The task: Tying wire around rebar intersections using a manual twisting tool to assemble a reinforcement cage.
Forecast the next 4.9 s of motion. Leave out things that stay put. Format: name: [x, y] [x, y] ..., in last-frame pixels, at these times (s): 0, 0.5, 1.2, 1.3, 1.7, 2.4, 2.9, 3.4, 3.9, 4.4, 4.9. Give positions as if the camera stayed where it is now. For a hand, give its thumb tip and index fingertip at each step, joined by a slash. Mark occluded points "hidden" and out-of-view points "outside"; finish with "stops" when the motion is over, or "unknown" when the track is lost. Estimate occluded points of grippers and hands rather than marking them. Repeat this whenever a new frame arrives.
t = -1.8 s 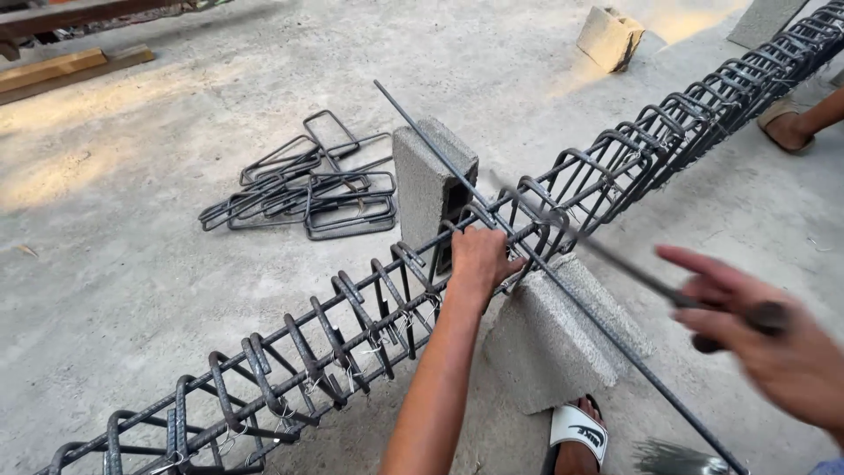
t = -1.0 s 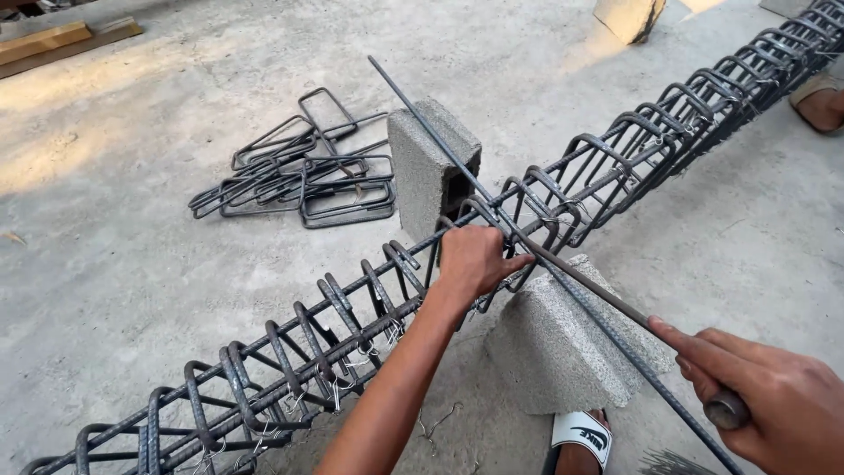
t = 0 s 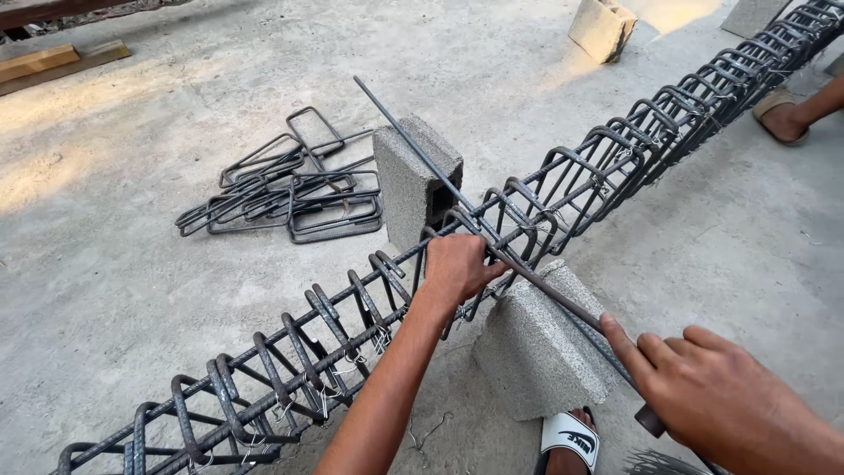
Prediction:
T-handled steel wire twisting tool: [574, 310] [578, 314] [574, 307] [571, 306] [571, 299] [591, 304] [588, 306] [589, 312] [584, 303] [573, 287] [586, 290]
left hand: [510, 270]/[474, 269] [505, 268]/[472, 266] [502, 270]/[467, 255] [500, 272]/[465, 255] [499, 258]/[474, 269] [497, 254]/[482, 273] [495, 253]/[482, 274] [501, 258]/[477, 272] [510, 258]/[481, 255] [484, 258]/[485, 263] [475, 259]/[481, 264]
right hand: [664, 385]/[606, 323] [665, 402]/[611, 327] [663, 394]/[609, 324] [655, 389]/[608, 324] [638, 392]/[605, 302] [654, 358]/[611, 318] [653, 367]/[610, 316] [665, 389]/[620, 324] [641, 356]/[616, 315] [647, 356]/[617, 299] [676, 356]/[619, 313]

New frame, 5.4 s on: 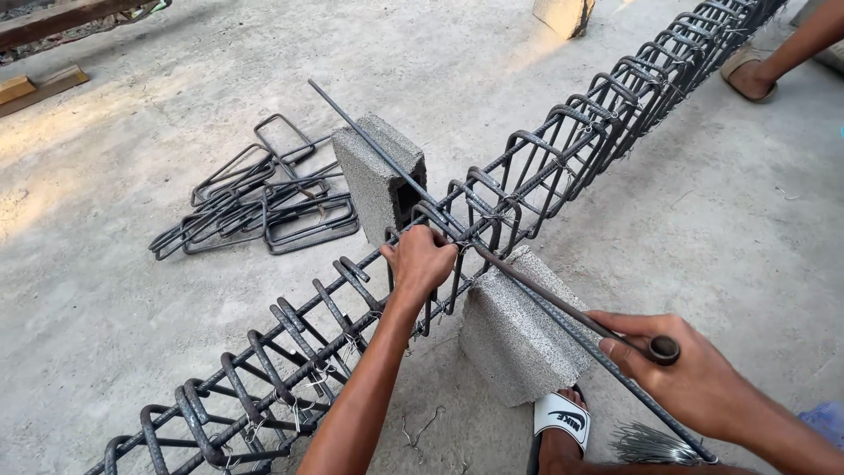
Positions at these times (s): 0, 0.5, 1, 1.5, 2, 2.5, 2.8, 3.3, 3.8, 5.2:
T-handled steel wire twisting tool: [564, 307] [561, 315] [534, 315] [553, 313] [541, 311] [516, 269] [525, 276] [549, 297] [553, 352] [440, 363]
left hand: [439, 255]/[449, 259] [438, 257]/[448, 262] [440, 254]/[446, 262] [445, 245]/[447, 249] [439, 248]/[446, 255] [410, 220]/[404, 238] [319, 300]/[306, 325] [402, 245]/[379, 221] [444, 244]/[404, 249] [382, 241]/[350, 238]
right hand: [606, 349]/[588, 327] [606, 357]/[586, 332] [583, 389]/[564, 338] [587, 358]/[570, 330] [573, 374]/[562, 336] [562, 340]/[551, 296] [573, 340]/[562, 298] [603, 362]/[590, 313] [615, 401]/[590, 362] [454, 383]/[471, 395]

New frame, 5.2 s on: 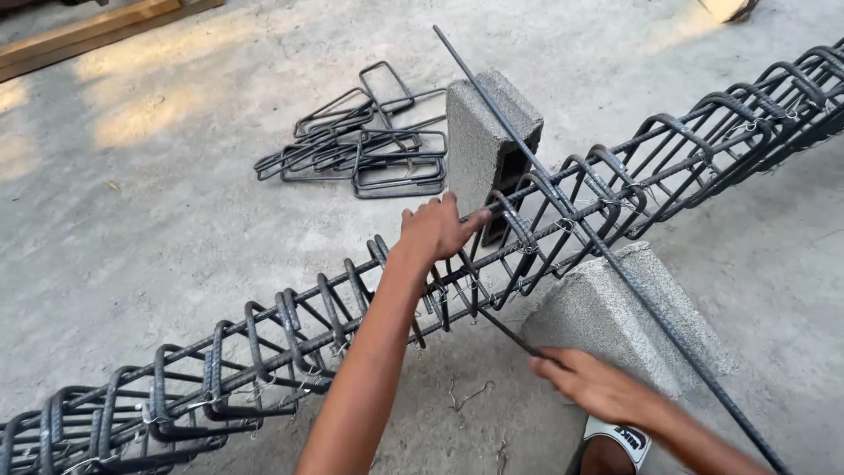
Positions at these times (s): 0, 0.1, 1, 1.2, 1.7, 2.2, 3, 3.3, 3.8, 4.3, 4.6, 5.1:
T-handled steel wire twisting tool: [520, 342] [535, 337] [506, 338] [492, 348] [490, 340] [499, 330] [498, 327] [494, 326] [502, 322] [496, 335] [499, 350] [493, 351]
left hand: [487, 207]/[451, 198] [490, 220]/[446, 207] [482, 227]/[442, 213] [484, 230]/[439, 211] [484, 229]/[436, 223] [489, 228]/[442, 223] [490, 233]/[439, 221] [500, 277]/[441, 214] [487, 278]/[440, 210] stops
right hand: [533, 365]/[545, 381] [554, 377]/[567, 377] [510, 366]/[512, 391] [501, 362]/[500, 391] [497, 340]/[504, 365] [496, 340]/[502, 364] [496, 342]/[504, 360] [497, 344]/[505, 362] [499, 334]/[506, 352] [493, 346]/[501, 365] [497, 372]/[497, 397] [493, 369]/[501, 397]

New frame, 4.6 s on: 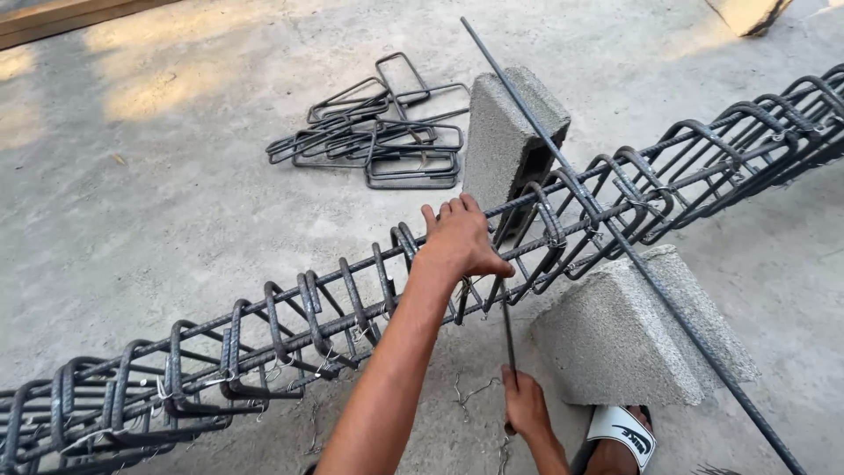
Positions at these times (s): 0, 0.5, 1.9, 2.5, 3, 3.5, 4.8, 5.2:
T-handled steel wire twisting tool: [509, 348] [504, 353] hidden hidden [529, 442] [526, 450] [459, 454] [459, 454]
left hand: [507, 275]/[463, 201] [505, 276]/[466, 205] [561, 212]/[524, 174] [557, 221]/[521, 191] [507, 227]/[480, 193] outside outside/[295, 454] [282, 474]/[308, 450]

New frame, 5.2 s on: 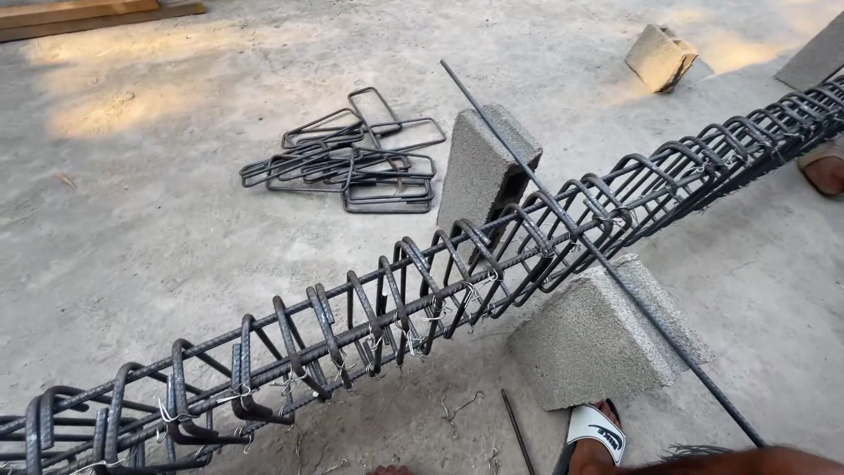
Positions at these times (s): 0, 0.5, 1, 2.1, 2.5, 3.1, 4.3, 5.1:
short bent tie wire: hidden [499, 457] [498, 466] outside [468, 451] [510, 445] hidden hidden
left hand: outside/[382, 455] outside outside unknown
right hand: [389, 461]/[384, 453] [522, 424]/[522, 430] [493, 474]/outside outside [466, 455]/[463, 443] [498, 419]/[486, 422] outside unknown

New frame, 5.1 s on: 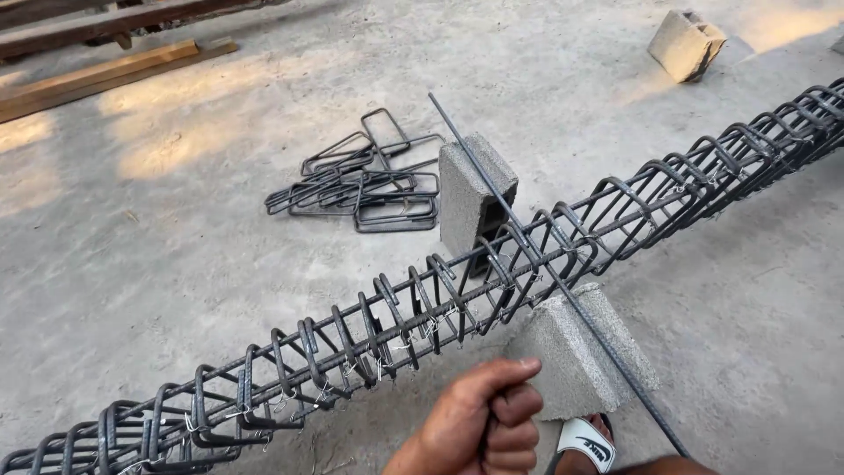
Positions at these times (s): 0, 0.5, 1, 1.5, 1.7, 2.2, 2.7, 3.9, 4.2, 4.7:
short bent tie wire: hidden hidden [454, 409] [505, 306] [517, 288] [510, 258] stops
left hand: [529, 364]/[483, 409] [489, 357]/[450, 391] [440, 312]/[421, 356] [477, 222]/[487, 236] [483, 194]/[490, 198] [512, 212]/[511, 225] [520, 223]/[516, 235] [518, 221]/[506, 240] [518, 221]/[504, 238] [510, 228]/[510, 238]

